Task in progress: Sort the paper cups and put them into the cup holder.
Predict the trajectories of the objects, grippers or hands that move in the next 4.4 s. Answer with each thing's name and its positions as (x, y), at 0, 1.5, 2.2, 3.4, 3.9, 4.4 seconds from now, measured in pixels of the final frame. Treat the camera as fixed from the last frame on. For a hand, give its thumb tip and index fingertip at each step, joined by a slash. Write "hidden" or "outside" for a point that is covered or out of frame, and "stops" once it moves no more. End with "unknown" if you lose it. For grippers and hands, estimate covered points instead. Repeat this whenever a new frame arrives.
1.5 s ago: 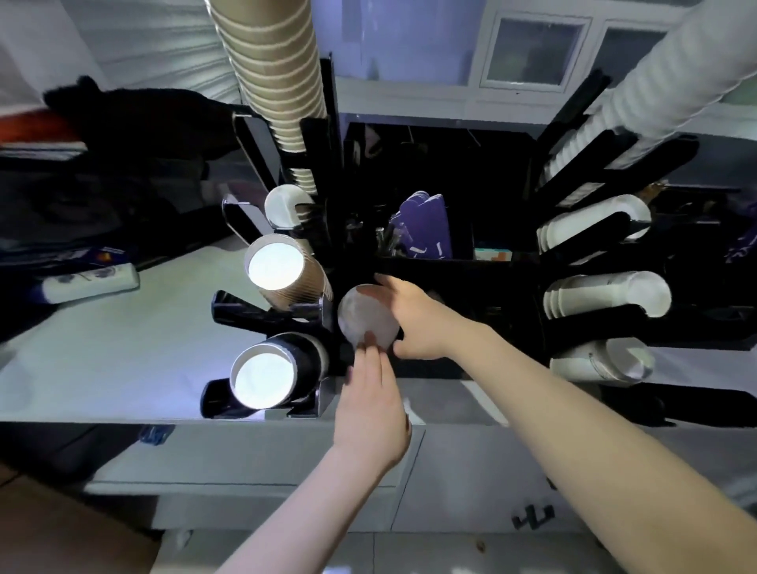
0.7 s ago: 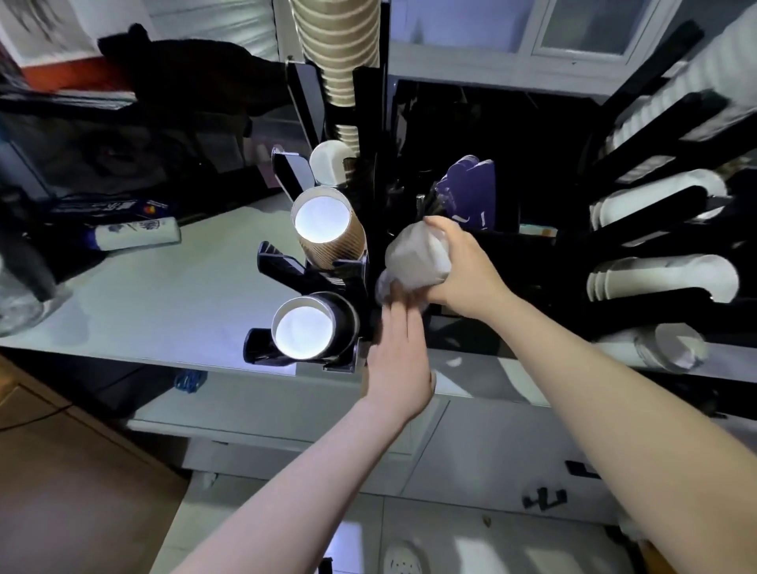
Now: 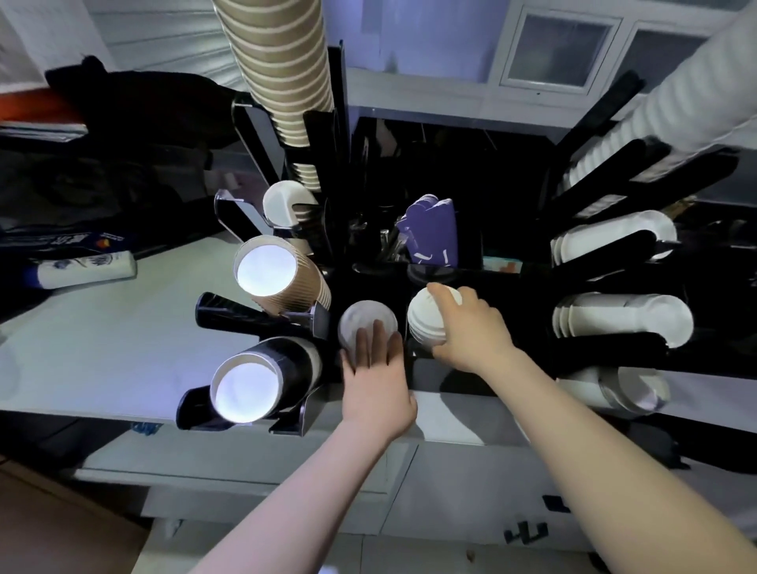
stack of white cup lids: (431, 316) hidden hidden hidden (427, 345) (427, 345)
stack of white cup lids: (368, 325) (368, 327) (396, 298) (429, 326) (432, 326) (423, 297)
left hand: (404, 387)/(393, 325) (386, 405)/(375, 341) (379, 412)/(358, 345) (409, 382)/(401, 314) (385, 413)/(377, 348) (385, 414)/(367, 350)
right hand: (433, 344)/(432, 281) (387, 343)/(379, 302) (392, 331)/(402, 263) (429, 345)/(434, 312) (418, 345)/(442, 314) (406, 326)/(424, 286)

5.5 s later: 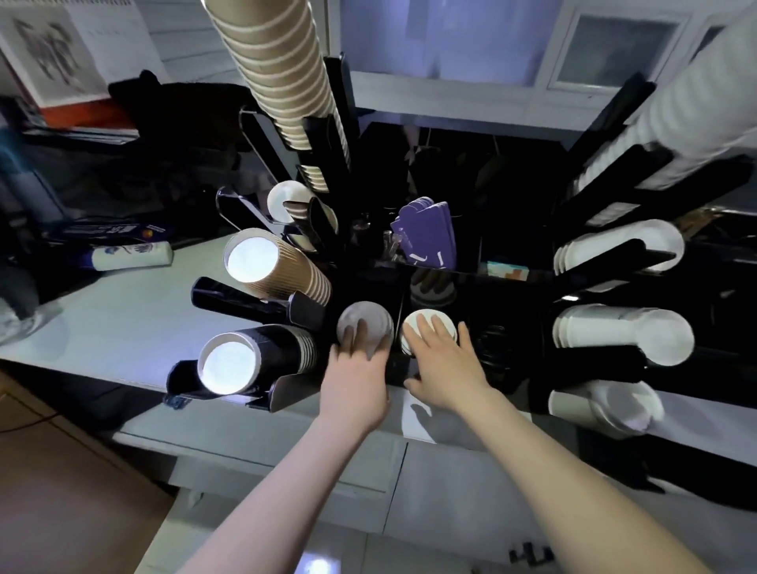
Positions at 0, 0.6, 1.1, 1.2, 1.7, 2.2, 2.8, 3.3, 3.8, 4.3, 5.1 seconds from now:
stack of brown paper cups: (258, 26) (258, 26) outside outside outside outside (271, 86) (296, 175) (304, 200) stops
stack of brown paper cups: (287, 85) (287, 85) (287, 85) (287, 85) (287, 85) (287, 85) (287, 85) (287, 85) (287, 85) (289, 54) (250, 3)
left hand: (382, 375)/(388, 322) (282, 180)/(260, 91) (261, 78)/outside (264, 62)/outside (291, 92)/outside (245, 94)/outside (225, 164)/(205, 47) (221, 152)/(222, 100) (226, 145)/(220, 96) (269, 121)/(273, 72) (233, 49)/(267, 32)
right hand: (406, 372)/(406, 317) (301, 161)/(308, 98) (212, 48)/outside (217, 52)/outside (210, 22)/outside outside (153, 48)/outside (243, 177)/(270, 112) (287, 106)/(309, 68) (262, 119)/(302, 52) (235, 73)/outside

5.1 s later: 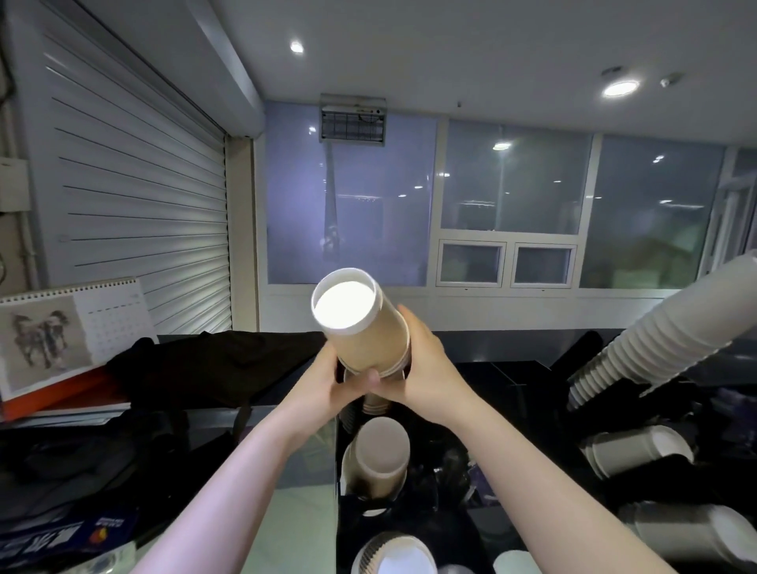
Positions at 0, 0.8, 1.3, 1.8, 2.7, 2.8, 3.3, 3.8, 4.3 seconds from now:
stack of brown paper cups: (361, 323) (395, 417) (379, 444) (386, 446) stops
stack of white paper cups: (707, 310) (707, 310) (707, 310) (707, 310) (707, 310) (707, 310) (679, 309) (679, 311) outside
left hand: (387, 374)/(374, 341) (382, 468)/(369, 386) (360, 478)/(356, 419) (375, 474)/(363, 392) (651, 391)/(632, 315) (658, 389)/(632, 311) (668, 382)/(630, 313) (667, 381)/(640, 320) (687, 378)/(636, 297)
right hand: (359, 379)/(381, 313) (395, 457)/(421, 365) (372, 481)/(383, 394) (398, 467)/(410, 383) (728, 381)/outside (720, 368)/(744, 325) (655, 368)/(664, 319) (657, 365)/(675, 324) (722, 341)/(748, 294)

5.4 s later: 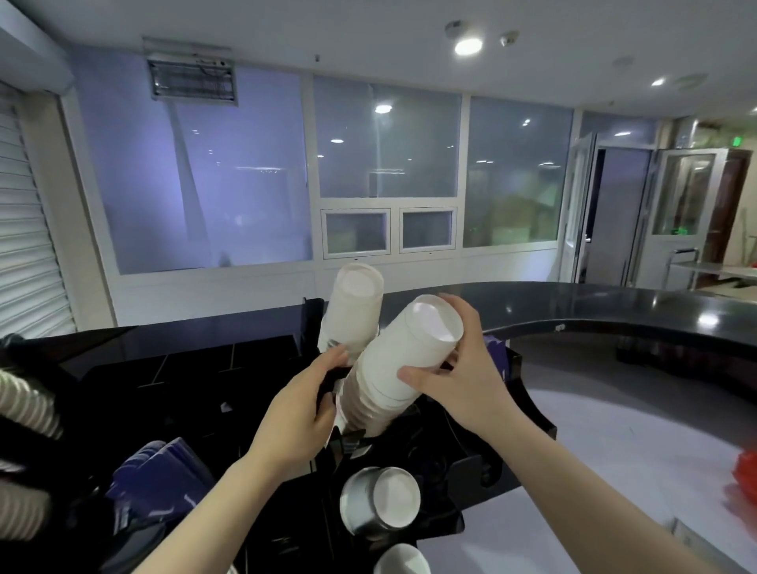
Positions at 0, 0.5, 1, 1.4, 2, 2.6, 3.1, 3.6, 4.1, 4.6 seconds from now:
stack of white paper cups: (400, 361) (365, 388) (361, 401) stops
short stack of white paper cups: (352, 305) (352, 305) (352, 305) (357, 306) (355, 305) (378, 267) (388, 367) (387, 362) (369, 383) (372, 379)
short stack of white paper cups with logo: (330, 346) (330, 346) (330, 346) (330, 346) (330, 346) (330, 346) (330, 346) (330, 346) (330, 346) (351, 315)
left hand: (331, 399)/(346, 345) (285, 408)/(291, 354) (299, 391)/(291, 342) (335, 363)/(321, 323) (332, 359)/(336, 313) (332, 301)/(351, 302) (325, 389)/(326, 368) (301, 428)/(309, 403) (302, 429)/(309, 402) (330, 377)/(320, 334)
right hand: (399, 375)/(433, 300) (361, 409)/(373, 338) (381, 328)/(395, 291) (361, 345)/(365, 306) (353, 336)/(364, 299) (366, 315)/(380, 257) (386, 386)/(391, 316) (380, 376)/(403, 308) (381, 360)/(375, 335) (358, 354)/(362, 326)

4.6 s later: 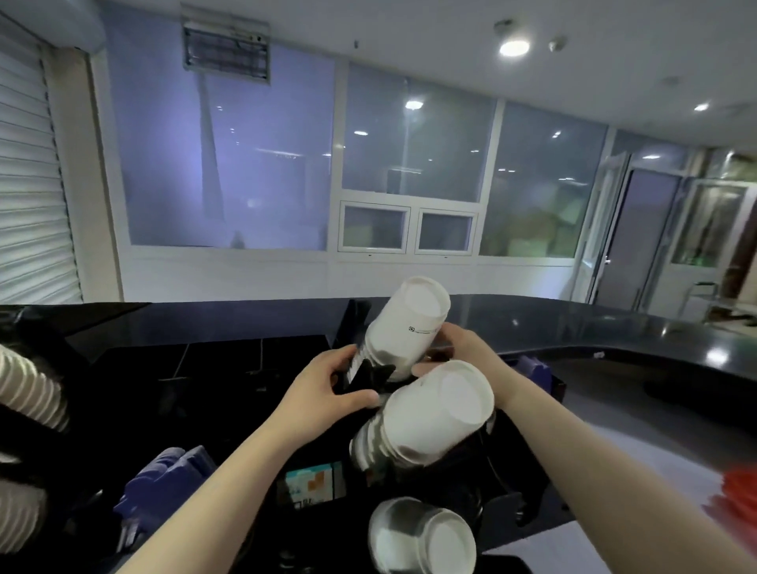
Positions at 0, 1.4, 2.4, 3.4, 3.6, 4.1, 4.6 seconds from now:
short stack of white paper cups with logo: (407, 325) (444, 280) (554, 485) (445, 544) stops
left hand: (383, 397)/(371, 344) (417, 303)/(403, 297) (444, 522)/(448, 478) (344, 521)/(359, 491) (340, 503)/(350, 470) (372, 385)/(353, 343) (374, 443)/(383, 423)
right hand: (410, 371)/(413, 338) (433, 333)/(429, 293) (620, 562)/(638, 435) (448, 556)/(446, 495) (500, 465)/(493, 465) (452, 364)/(448, 355) (457, 439)/(442, 415)

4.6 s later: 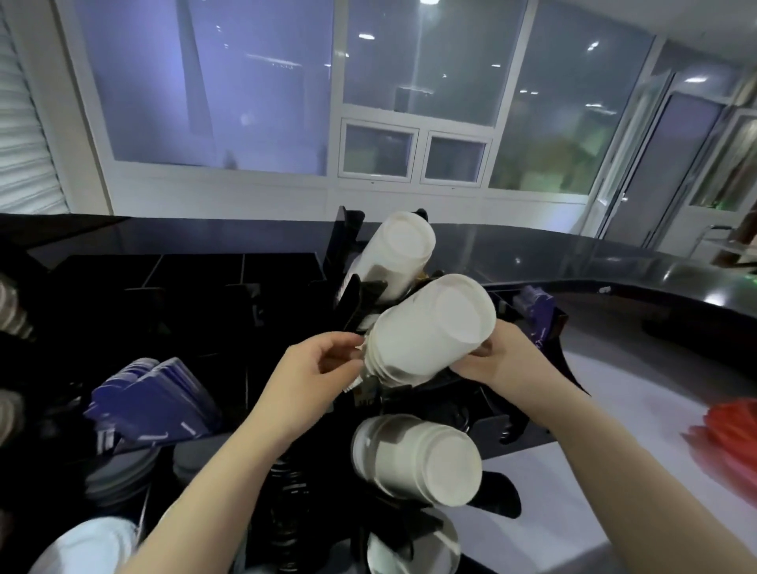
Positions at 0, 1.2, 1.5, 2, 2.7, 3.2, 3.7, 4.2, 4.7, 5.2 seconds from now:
short stack of white paper cups: (431, 328) (492, 322) (590, 398) outside outside outside outside outside outside outside
left hand: (361, 361)/(371, 341) (418, 316)/(427, 313) (455, 387)/(421, 340) (512, 561)/(483, 475) outside outside outside outside outside (324, 553)/(338, 514)
right hand: (450, 361)/(436, 336) (469, 380)/(462, 313) (530, 435)/(567, 364) outside outside outside outside/(517, 559) outside/(468, 531) outside/(454, 544) (486, 529)/(479, 518)

